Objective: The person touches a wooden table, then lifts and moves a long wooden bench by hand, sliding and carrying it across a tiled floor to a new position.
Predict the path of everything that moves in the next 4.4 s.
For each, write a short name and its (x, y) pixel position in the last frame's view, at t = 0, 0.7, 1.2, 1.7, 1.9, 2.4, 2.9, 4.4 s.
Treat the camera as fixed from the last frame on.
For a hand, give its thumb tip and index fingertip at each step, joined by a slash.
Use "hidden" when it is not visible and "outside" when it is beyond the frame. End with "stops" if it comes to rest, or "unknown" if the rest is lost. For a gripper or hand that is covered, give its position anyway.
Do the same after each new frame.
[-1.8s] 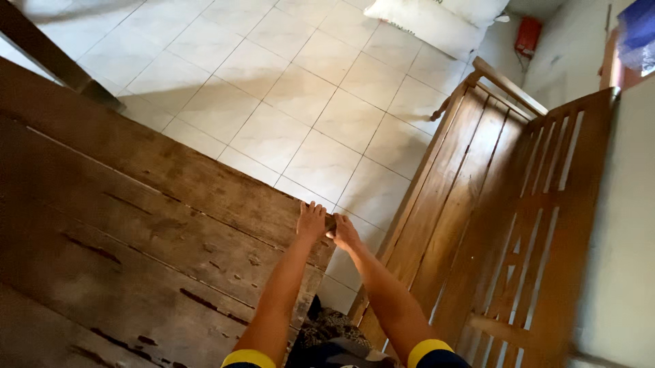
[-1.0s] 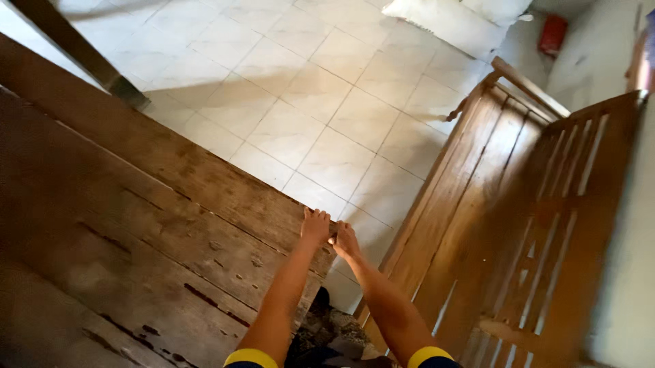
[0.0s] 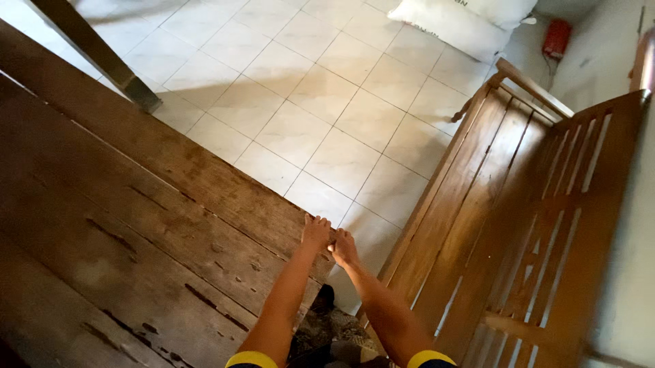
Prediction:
left hand: (329, 245)/(327, 221) (333, 252)/(328, 222) (294, 277)/(303, 246) (274, 289)/(286, 261) (265, 292)/(275, 267) (252, 302)/(258, 276) (239, 315)/(239, 289) (231, 325)/(230, 296)
right hand: (328, 243)/(337, 227) (329, 245)/(339, 225) (325, 252)/(334, 233) (312, 273)/(324, 252) (308, 275)/(321, 254) (299, 284)/(313, 261) (294, 293)/(306, 268) (291, 305)/(300, 282)

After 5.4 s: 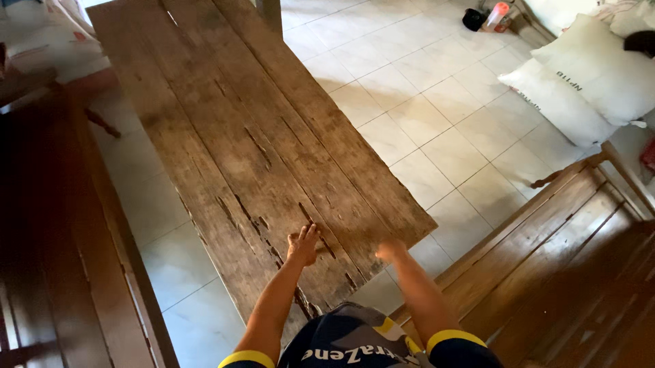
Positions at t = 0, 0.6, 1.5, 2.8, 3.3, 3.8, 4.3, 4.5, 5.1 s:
left hand: (315, 252)/(319, 229) (318, 258)/(317, 236) (286, 282)/(286, 257) (247, 291)/(254, 256) (228, 245)/(240, 223) (217, 227)/(234, 201) (188, 189)/(208, 173) (184, 184)/(203, 169) (171, 159)/(187, 150)
right hand: (374, 255)/(381, 251) (361, 251)/(377, 241) (338, 257)/(362, 244) (273, 269)/(316, 260) (266, 274)/(306, 255) (247, 224)/(274, 206) (227, 190)/(262, 196) (224, 191)/(261, 195) (200, 147)/(228, 144)

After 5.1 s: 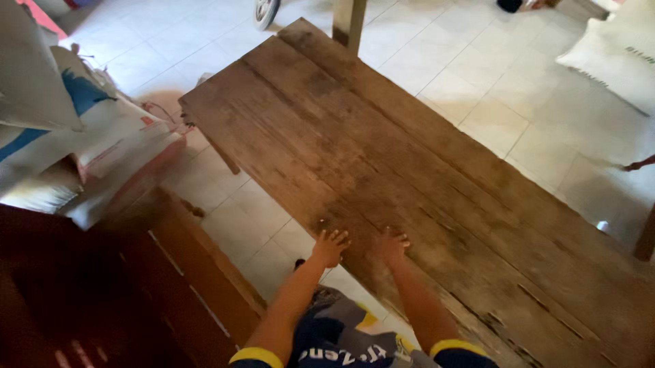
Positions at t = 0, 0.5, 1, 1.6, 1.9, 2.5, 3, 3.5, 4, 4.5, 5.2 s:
left hand: (342, 258)/(351, 241) (311, 225)/(318, 207) (294, 200)/(303, 185) (286, 177)/(298, 164) (267, 165)/(282, 152) (267, 164)/(281, 145) (268, 137)/(276, 124) (283, 109)/(288, 97) (301, 81)/(305, 70) (316, 68)/(319, 57) (328, 55)/(328, 42)
right hand: (371, 238)/(394, 225) (353, 222)/(375, 210) (350, 217)/(370, 205) unknown

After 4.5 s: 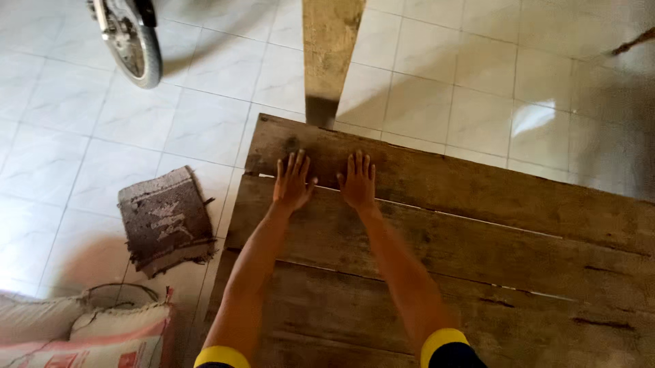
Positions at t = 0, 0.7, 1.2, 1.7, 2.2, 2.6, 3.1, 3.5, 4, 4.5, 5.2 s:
left hand: (317, 178)/(307, 155) (314, 143)/(302, 122) (318, 145)/(300, 125) (319, 145)/(301, 125) (320, 147)/(303, 126) (320, 148)/(301, 125) (318, 151)/(300, 131) (320, 152)/(301, 129) (318, 154)/(301, 134) (317, 157)/(299, 135) (320, 177)/(301, 152)
right hand: (339, 172)/(352, 154) (348, 149)/(362, 136) (348, 149)/(363, 137) (347, 149)/(362, 136) (350, 151)/(363, 139) (348, 152)/(361, 140) (347, 156)/(361, 142) (347, 157)/(361, 143) (346, 158)/(360, 143) (346, 160)/(360, 145) (344, 175)/(354, 156)

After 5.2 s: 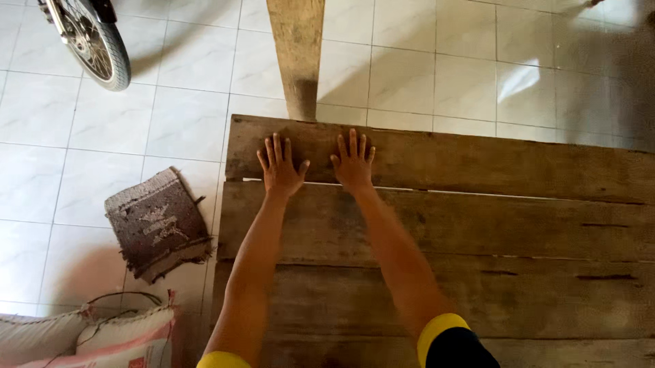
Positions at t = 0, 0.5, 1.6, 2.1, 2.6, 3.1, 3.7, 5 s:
left hand: (308, 160)/(285, 136) (313, 196)/(295, 173) (313, 259)/(297, 229) (312, 263)/(297, 231) (309, 274)/(295, 241) (316, 287)/(295, 248) (334, 300)/(306, 264) (403, 332)/(380, 291)
right hand: (332, 156)/(340, 135) (337, 190)/(348, 167) (350, 276)/(363, 251) (361, 300)/(375, 277) (359, 312)/(377, 286) (388, 331)/(410, 305) (417, 340)/(432, 315) (447, 357)/(453, 328)

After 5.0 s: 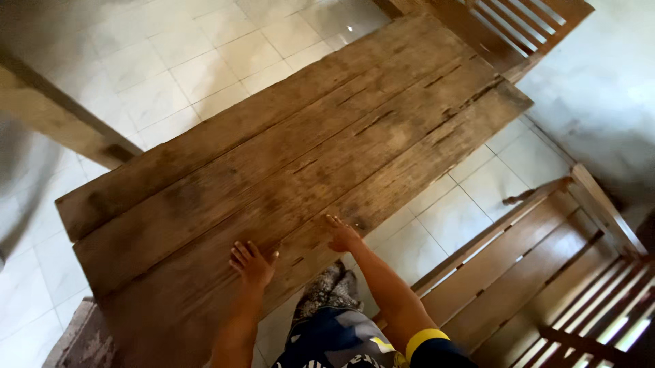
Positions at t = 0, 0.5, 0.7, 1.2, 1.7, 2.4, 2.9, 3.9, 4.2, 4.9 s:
left hand: (280, 250)/(246, 237) (321, 231)/(293, 211) (330, 225)/(303, 202) (351, 209)/(326, 184) (364, 199)/(339, 175) (380, 190)/(354, 175) (376, 192)/(356, 167) (403, 175)/(372, 154) (422, 157)/(397, 140) (433, 123)/(416, 112)
right hand: (327, 244)/(321, 224) (354, 226)/(347, 208) (361, 211)/(356, 192) (381, 198)/(378, 180) (391, 186)/(386, 170) (405, 181)/(398, 163) (411, 180)/(404, 153) (430, 140)/(422, 119) (439, 122)/(434, 100) (435, 110)/(428, 96)

